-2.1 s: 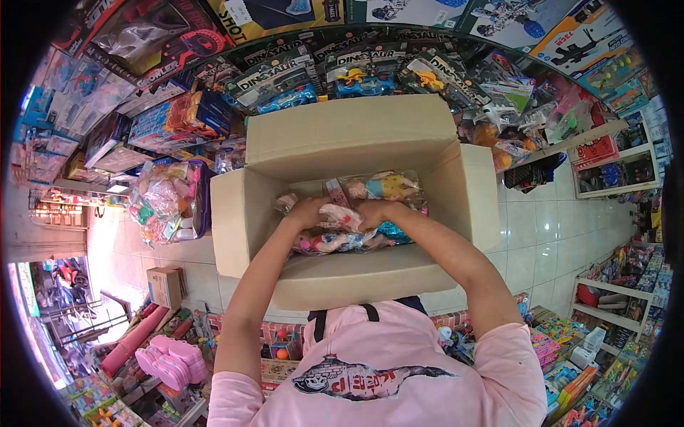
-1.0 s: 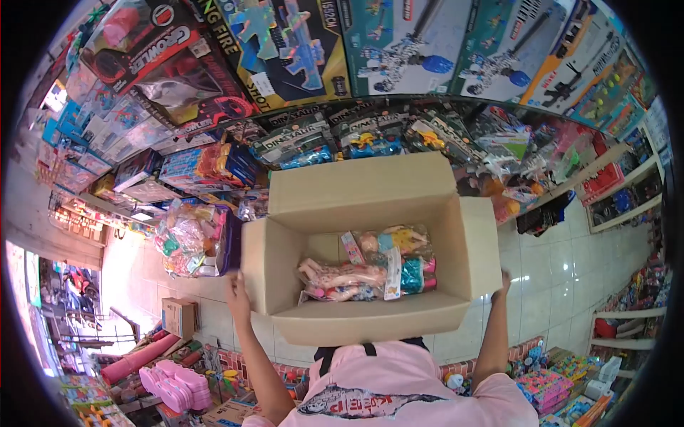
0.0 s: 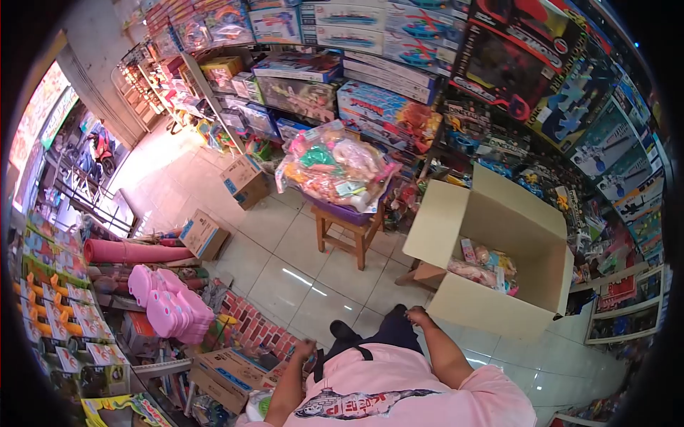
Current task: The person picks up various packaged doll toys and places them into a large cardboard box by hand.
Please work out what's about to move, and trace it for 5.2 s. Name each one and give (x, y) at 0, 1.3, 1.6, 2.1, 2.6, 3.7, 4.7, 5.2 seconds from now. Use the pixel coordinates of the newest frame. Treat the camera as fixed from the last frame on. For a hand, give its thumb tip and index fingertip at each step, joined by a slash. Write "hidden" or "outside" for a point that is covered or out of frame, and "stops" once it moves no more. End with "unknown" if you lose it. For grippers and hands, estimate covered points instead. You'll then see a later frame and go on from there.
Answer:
bagged baby doll in white and pink dress: (356, 157) (356, 157) (350, 149) (303, 136) (252, 163) (258, 196) (284, 373) (362, 409)
bagged doll in green dress: (318, 159) (318, 159) (318, 159) (317, 154) (316, 150) (317, 155) (274, 305) (359, 374)
left hand: (316, 339)/(315, 344) (299, 137)/(302, 128) (317, 144)/(325, 135) (264, 126)/(277, 118) (241, 139)/(252, 141) (246, 172)/(256, 170) (275, 386)/(271, 376) (365, 425)/(351, 414)
right hand: (403, 314)/(405, 317) (383, 149)/(391, 147) (343, 149)/(363, 138) (306, 130)/(317, 131) (303, 160)/(321, 142) (331, 155)/(325, 152) (289, 299)/(277, 299) (381, 379)/(361, 369)

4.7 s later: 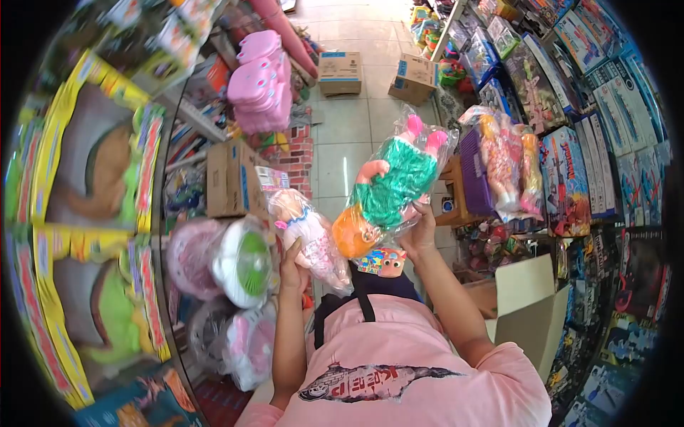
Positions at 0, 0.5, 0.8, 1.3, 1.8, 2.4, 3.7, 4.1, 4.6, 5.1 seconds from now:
bagged baby doll in white and pink dress: (308, 237) (315, 345) (350, 372) (413, 419) outside (447, 421) (503, 329) (500, 327) (501, 335) (501, 335)
bagged doll in green dress: (393, 185) (380, 320) (412, 369) (521, 426) (541, 403) (491, 318) (500, 331) (500, 331) (500, 331) hidden
left hand: (297, 242)/(300, 227) (313, 352)/(313, 329) (342, 377)/(343, 363) (405, 425)/(396, 414) outside/(427, 423) outside/(436, 422) (503, 319)/(498, 311) (489, 342)/(499, 325) (477, 426)/(478, 421) (370, 419)/(369, 416)
right hand: (419, 199)/(402, 184) (396, 340)/(386, 313) (417, 393)/(413, 365) outside/(517, 423) (530, 410)/(539, 398) (492, 324)/(500, 310) (506, 316)/(513, 303) (498, 312)/(508, 297) (520, 378)/(523, 370) (396, 401)/(398, 393)

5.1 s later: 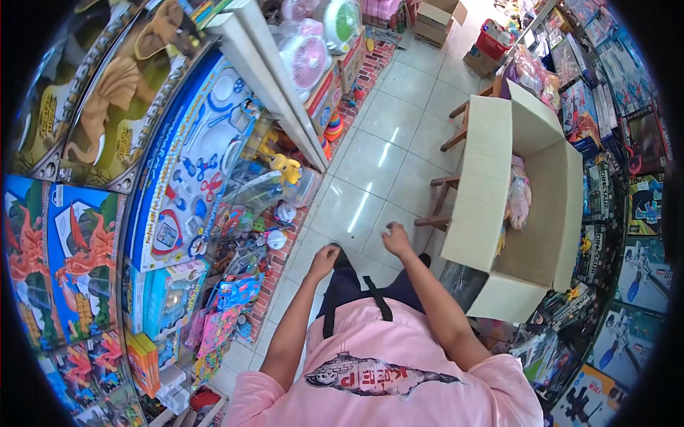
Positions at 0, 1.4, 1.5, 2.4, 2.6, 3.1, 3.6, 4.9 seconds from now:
bagged doll in red floral dress: (527, 70) (527, 70) (527, 70) (527, 70) (527, 70) (525, 66) (547, 66) (536, 52)
bagged doll in gold dress: (553, 90) (553, 90) (553, 90) (553, 90) (553, 90) (553, 90) (553, 90) (553, 69)
left hand: (337, 251)/(337, 249) (341, 132)/(336, 138) (350, 121)/(347, 127) (462, 38)/(463, 40) (511, 34)/(517, 35) (530, 50)/(536, 53) (558, 45)/(556, 52) (549, 44)/(548, 52)
right hand: (382, 233)/(388, 226) (433, 161)/(434, 165) (434, 168)/(434, 173) (493, 84)/(494, 87) (526, 60)/(530, 64) (522, 66)/(541, 75) (540, 43)/(554, 64) (537, 51)/(548, 57)

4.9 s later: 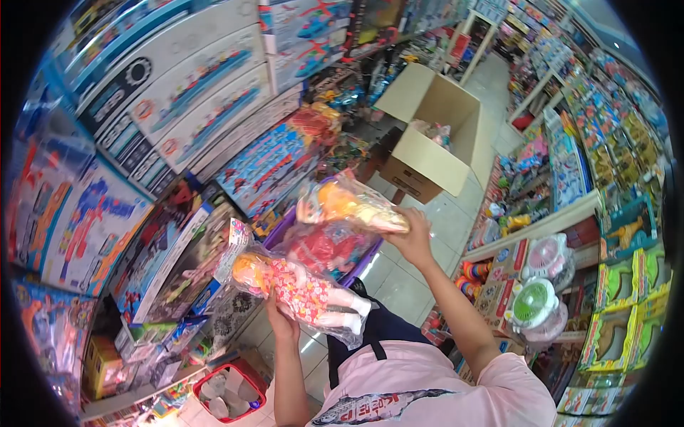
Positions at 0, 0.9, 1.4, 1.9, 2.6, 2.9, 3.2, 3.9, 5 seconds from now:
bagged doll in red floral dress: (297, 291) (465, 246) (490, 212) (456, 142) (424, 156) (436, 163) (435, 166) (456, 124) (430, 118)
bagged doll in gold dress: (361, 207) (513, 236) (528, 215) (528, 157) (453, 93) (428, 115) (421, 120) (423, 123) (417, 120)
left hand: (271, 291)/(278, 278) (479, 249)/(458, 234) (501, 207)/(482, 194) (458, 133)/(441, 130) (433, 145)/(417, 148) (449, 152)/(433, 158) (449, 154)/(433, 163) (477, 110)/(464, 115) (434, 116)/(429, 106)
right hand: (392, 235)/(394, 210) (527, 247)/(518, 242) (539, 221)/(532, 216) (537, 164)/(531, 159) (473, 98)/(462, 85) (441, 110)/(429, 102) (434, 116)/(420, 108) (433, 117)/(420, 112) (437, 113)/(425, 105)

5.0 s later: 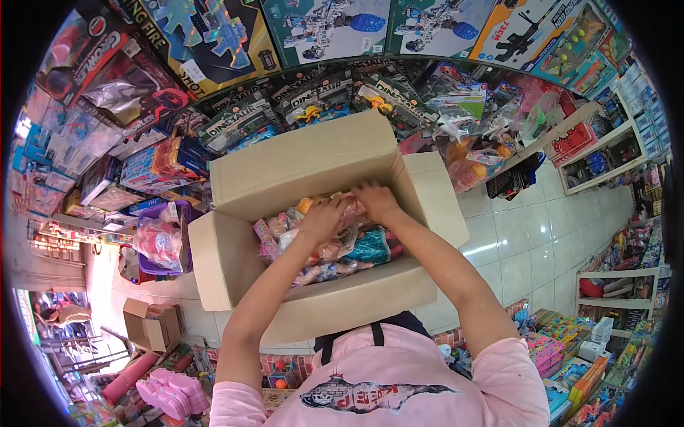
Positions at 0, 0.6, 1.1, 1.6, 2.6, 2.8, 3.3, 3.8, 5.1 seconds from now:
large bagged baby doll in red dress: (160, 240) (160, 240) (160, 240) (160, 240) (160, 240) (160, 240) (160, 240) (157, 240) (127, 225)
left hand: (338, 220)/(346, 201) (336, 230)/(347, 213) (292, 234)/(288, 216) (322, 379)/(319, 374) (281, 377)/(286, 377) (275, 383)/(280, 383) (224, 367)/(229, 369) (131, 271)/(127, 261) (104, 243)/(108, 228)
right hand: (363, 217)/(356, 193) (365, 219)/(362, 206) (372, 219)/(370, 209) (426, 290)/(428, 287) (269, 337)/(271, 330) (273, 327)/(280, 322) (235, 302)/(241, 302) (138, 260)/(139, 250) (108, 237)/(110, 235)

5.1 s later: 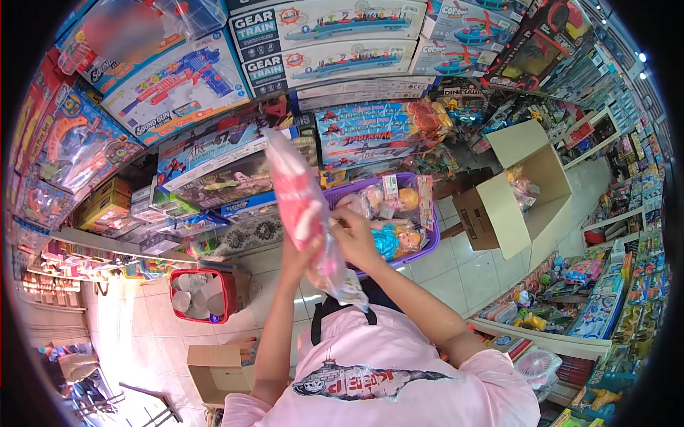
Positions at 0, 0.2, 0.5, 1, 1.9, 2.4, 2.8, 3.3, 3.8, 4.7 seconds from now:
large bagged baby doll in red dress: (306, 213) (274, 223) (280, 235) (306, 234) (484, 221) (510, 193) (508, 165) (494, 177) (488, 204) (530, 177)
bagged doll in shiny blue dress: (387, 240) (387, 240) (367, 243) (382, 241) (564, 306) (575, 292) (593, 247) (580, 174) (539, 190) (552, 181)
left hand: (315, 239)/(298, 213) (283, 248)/(272, 226) (282, 258)/(278, 243) (305, 259)/(305, 247) (513, 270)/(502, 246) (542, 222)/(536, 211) (538, 180)/(536, 173) (531, 183)/(526, 173) (525, 203)/(513, 196) (557, 184)/(548, 169)
right hand: (336, 222)/(334, 219) (329, 233)/(325, 226) (377, 255)/(374, 226) (389, 263)/(392, 224) (560, 328)/(550, 304) (574, 309)/(568, 295) (595, 257)/(593, 247) (580, 190)/(580, 168) (542, 192)/(537, 190) (551, 159)/(545, 156)

